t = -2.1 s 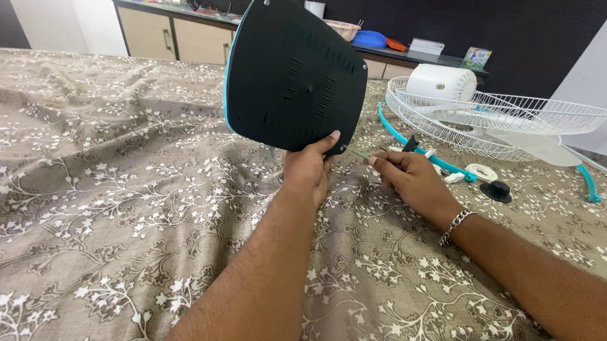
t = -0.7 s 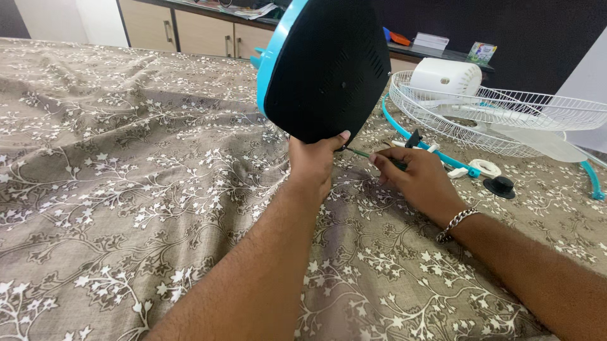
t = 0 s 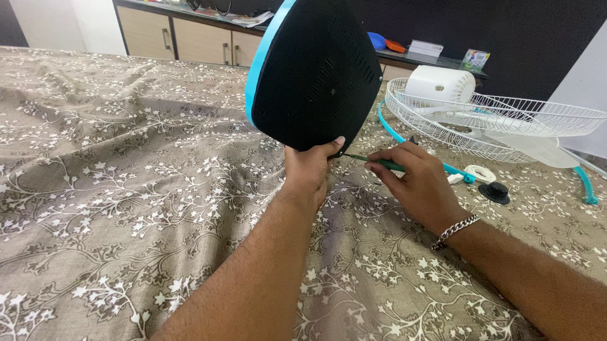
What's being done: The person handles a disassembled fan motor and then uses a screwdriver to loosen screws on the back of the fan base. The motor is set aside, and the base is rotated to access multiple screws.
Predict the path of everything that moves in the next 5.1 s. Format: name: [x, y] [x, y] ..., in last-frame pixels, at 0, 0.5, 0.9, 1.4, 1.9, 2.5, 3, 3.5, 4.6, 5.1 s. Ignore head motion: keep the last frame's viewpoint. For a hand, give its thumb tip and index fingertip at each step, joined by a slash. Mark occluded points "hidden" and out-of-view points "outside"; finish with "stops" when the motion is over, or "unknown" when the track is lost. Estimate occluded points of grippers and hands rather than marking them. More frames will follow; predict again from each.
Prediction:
turquoise fan base with black bottom plate: [314, 76] [289, 76] [305, 77] [312, 76] [320, 77] [301, 75] [316, 76] [286, 77] [303, 77] [307, 76]
left hand: [343, 139]/[315, 121] [336, 135]/[306, 121] [341, 138]/[313, 120] [343, 138]/[315, 122] [345, 141]/[318, 123] [340, 135]/[312, 122] [345, 140]/[317, 124] [332, 130]/[309, 122] [339, 137]/[312, 127] [340, 139]/[314, 127]
right hand: [372, 170]/[373, 161] [375, 160]/[374, 156] [378, 159]/[378, 175] [373, 168]/[382, 175] [373, 170]/[380, 162] [373, 169]/[381, 160] [376, 162]/[380, 165] stops

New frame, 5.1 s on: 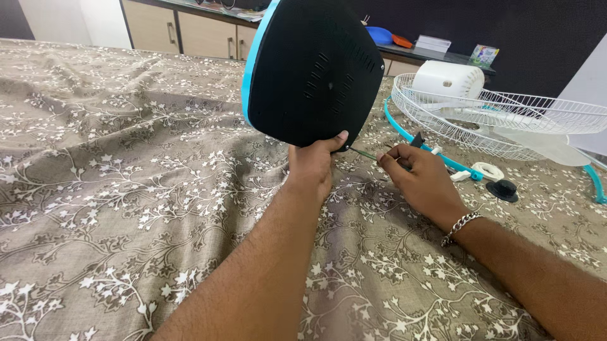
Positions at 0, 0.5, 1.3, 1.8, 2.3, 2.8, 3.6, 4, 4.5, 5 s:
turquoise fan base with black bottom plate: [313, 74] [313, 74] [320, 71] [322, 72] [328, 71] [319, 72] [322, 72] [324, 73] [333, 73] [317, 74]
left hand: [345, 137]/[319, 125] [345, 137]/[319, 120] [347, 136]/[320, 119] [348, 140]/[316, 121] [350, 139]/[329, 120] [349, 138]/[322, 118] [351, 138]/[320, 118] [350, 138]/[324, 118] [359, 141]/[327, 120] [353, 135]/[320, 119]
right hand: [382, 158]/[386, 168] [377, 167]/[387, 156] [378, 168]/[380, 174] [378, 172]/[386, 170] [375, 165]/[387, 164] [376, 170]/[389, 167] [385, 155]/[385, 161] [377, 164]/[388, 151] [378, 164]/[385, 170] [387, 156]/[379, 170]

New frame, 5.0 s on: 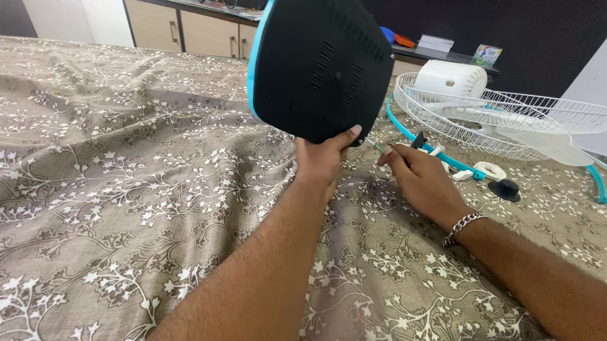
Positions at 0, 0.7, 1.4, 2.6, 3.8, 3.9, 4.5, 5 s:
turquoise fan base with black bottom plate: [321, 70] [329, 70] [336, 68] [346, 68] [376, 69] [379, 70] [356, 70] [357, 71]
green-handled screwdriver: [383, 150] [380, 157] [379, 161] [387, 165] [410, 142] [404, 145] [392, 156] [388, 156]
left hand: [357, 132]/[323, 116] [359, 134]/[319, 118] [363, 133]/[334, 113] [366, 138]/[343, 117] [389, 138]/[375, 121] [388, 142]/[372, 124] [380, 141]/[363, 124] [376, 145]/[366, 132]
right hand: [391, 153]/[382, 167] [387, 157]/[380, 170] [389, 159]/[381, 173] [379, 170]/[382, 157] [388, 152]/[388, 163] [385, 162]/[389, 167] [379, 158]/[387, 172] [374, 162]/[382, 176]

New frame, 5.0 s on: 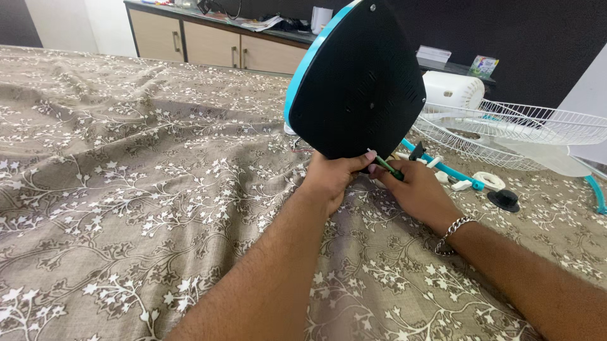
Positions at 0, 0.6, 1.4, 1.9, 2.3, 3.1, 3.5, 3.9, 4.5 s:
turquoise fan base with black bottom plate: [355, 83] [347, 82] [339, 79] [351, 91] [349, 95] [351, 107] [340, 84] [296, 77] [337, 89]
green-handled screwdriver: [386, 166] [409, 155] [413, 153] [424, 147] [420, 146] [416, 142] [387, 147] [386, 151] [378, 170]
left hand: [374, 155]/[364, 142] [368, 143]/[347, 132] [340, 123]/[308, 95] [325, 109]/[300, 89] [319, 107]/[285, 95] [366, 136]/[308, 113] [345, 127]/[300, 109] [328, 138]/[289, 126] [339, 141]/[295, 122]
right hand: [372, 171]/[380, 185] [395, 169]/[397, 169] [394, 159]/[401, 151] [410, 146]/[397, 146] [407, 144]/[395, 144] [415, 150]/[410, 152] [392, 153]/[390, 156] [389, 160]/[390, 158] [377, 168]/[376, 171]

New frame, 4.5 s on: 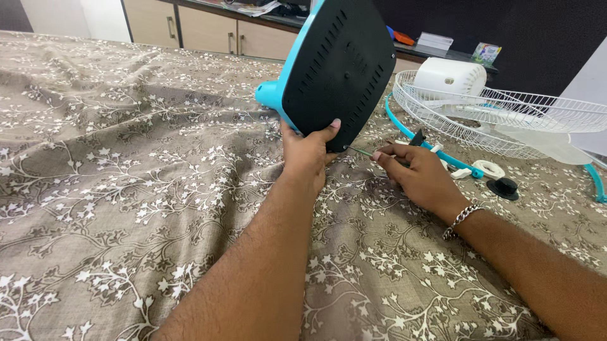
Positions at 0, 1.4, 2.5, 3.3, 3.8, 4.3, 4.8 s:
turquoise fan base with black bottom plate: [337, 74] [339, 75] [348, 73] [339, 71] [349, 74] [347, 73] [351, 92]
left hand: [338, 128]/[293, 108] [344, 138]/[294, 108] [348, 137]/[303, 102] [342, 135]/[296, 103] [340, 143]/[304, 101] [348, 127]/[309, 96] [347, 137]/[304, 101]
right hand: [377, 156]/[376, 159] [380, 160]/[383, 163] [380, 167]/[390, 165] [371, 159]/[377, 150] [371, 164]/[374, 158] [369, 165]/[376, 156] [374, 161]/[378, 163]

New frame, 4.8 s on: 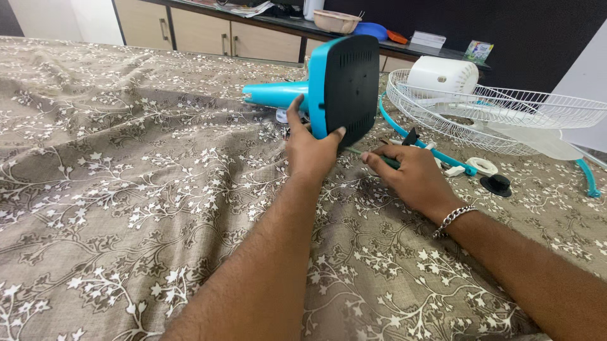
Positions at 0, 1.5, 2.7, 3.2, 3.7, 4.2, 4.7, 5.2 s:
turquoise fan base with black bottom plate: [343, 92] [332, 67] [328, 70] [328, 68] [326, 68] [332, 67] [327, 64] [335, 64]
left hand: [340, 137]/[297, 102] [342, 129]/[311, 113] [345, 128]/[311, 111] [343, 131]/[307, 114] [341, 130]/[308, 115] [341, 134]/[309, 119] [340, 131]/[307, 115] [344, 134]/[311, 118]
right hand: [368, 161]/[372, 163] [360, 164]/[377, 163] [376, 144]/[375, 147] [376, 146]/[373, 171] [369, 157]/[374, 165] [368, 158]/[371, 170] [366, 157]/[368, 171] [362, 160]/[360, 154]

